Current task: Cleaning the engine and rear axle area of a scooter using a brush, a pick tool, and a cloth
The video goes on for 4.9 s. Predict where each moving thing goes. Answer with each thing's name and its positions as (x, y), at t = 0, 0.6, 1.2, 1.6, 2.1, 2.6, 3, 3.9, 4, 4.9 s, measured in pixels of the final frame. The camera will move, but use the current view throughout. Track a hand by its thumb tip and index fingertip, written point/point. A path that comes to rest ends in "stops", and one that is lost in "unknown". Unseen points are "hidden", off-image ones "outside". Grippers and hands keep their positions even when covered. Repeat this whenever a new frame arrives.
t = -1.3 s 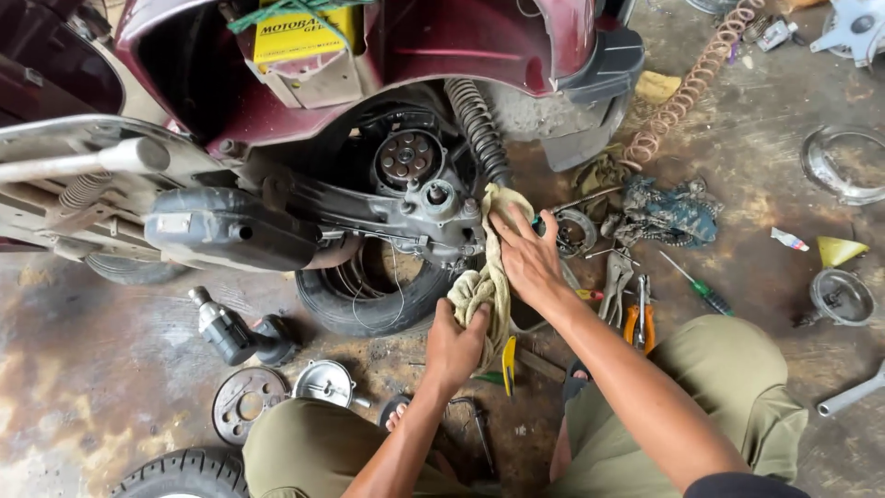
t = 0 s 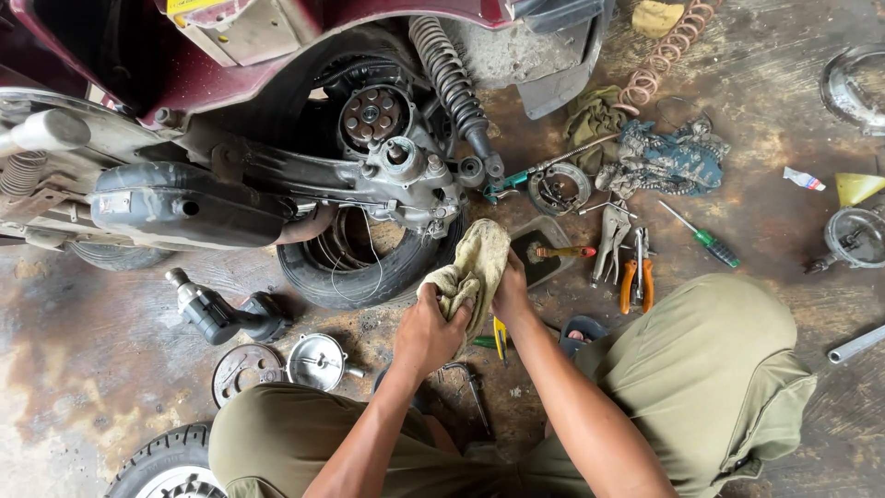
pale yellow-green cloth: (472, 274) (462, 276) (446, 287) (441, 288) (437, 290) (426, 301) (399, 309) (401, 304) (401, 305) (408, 302)
left hand: (471, 306)/(445, 300) (455, 302)/(434, 302) (436, 308)/(409, 306) (429, 310)/(406, 309) (426, 312)/(402, 311) (416, 316)/(393, 313) (395, 295)/(381, 308) (412, 318)/(392, 307) (420, 322)/(388, 300) (414, 319)/(390, 310)
right hand: (492, 255)/(484, 239) (483, 238)/(481, 230) (470, 228)/(493, 225) (460, 215)/(467, 213) (461, 219)/(463, 225) (456, 241)/(451, 237) (385, 278)/(396, 283) (425, 298)/(420, 296) (426, 295)/(419, 295) (423, 282)/(413, 261)

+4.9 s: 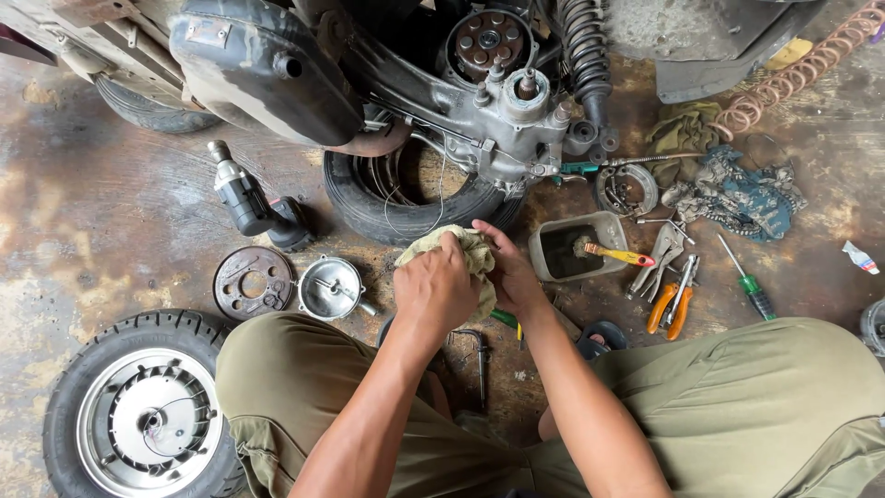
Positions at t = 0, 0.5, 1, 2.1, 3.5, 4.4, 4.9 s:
wooden-handled wire brush: (564, 322) (564, 322) (564, 322) (564, 322) (564, 322) (564, 322) (527, 290)
yellow utility knife: (520, 331) (520, 331) (520, 331) (520, 331) (525, 303) (526, 309) (528, 314)
left hand: (471, 278)/(447, 260) (472, 282)/(448, 266) (474, 282)/(449, 266) (478, 273)/(452, 257) (449, 257)/(431, 226) (433, 254)/(426, 223) (438, 256)/(432, 233)
right hand: (483, 244)/(474, 219) (480, 247)/(472, 230) (481, 245)/(475, 228) (498, 254)/(494, 239) (521, 323)/(543, 319) (502, 292)/(510, 295) (544, 316)/(550, 316)

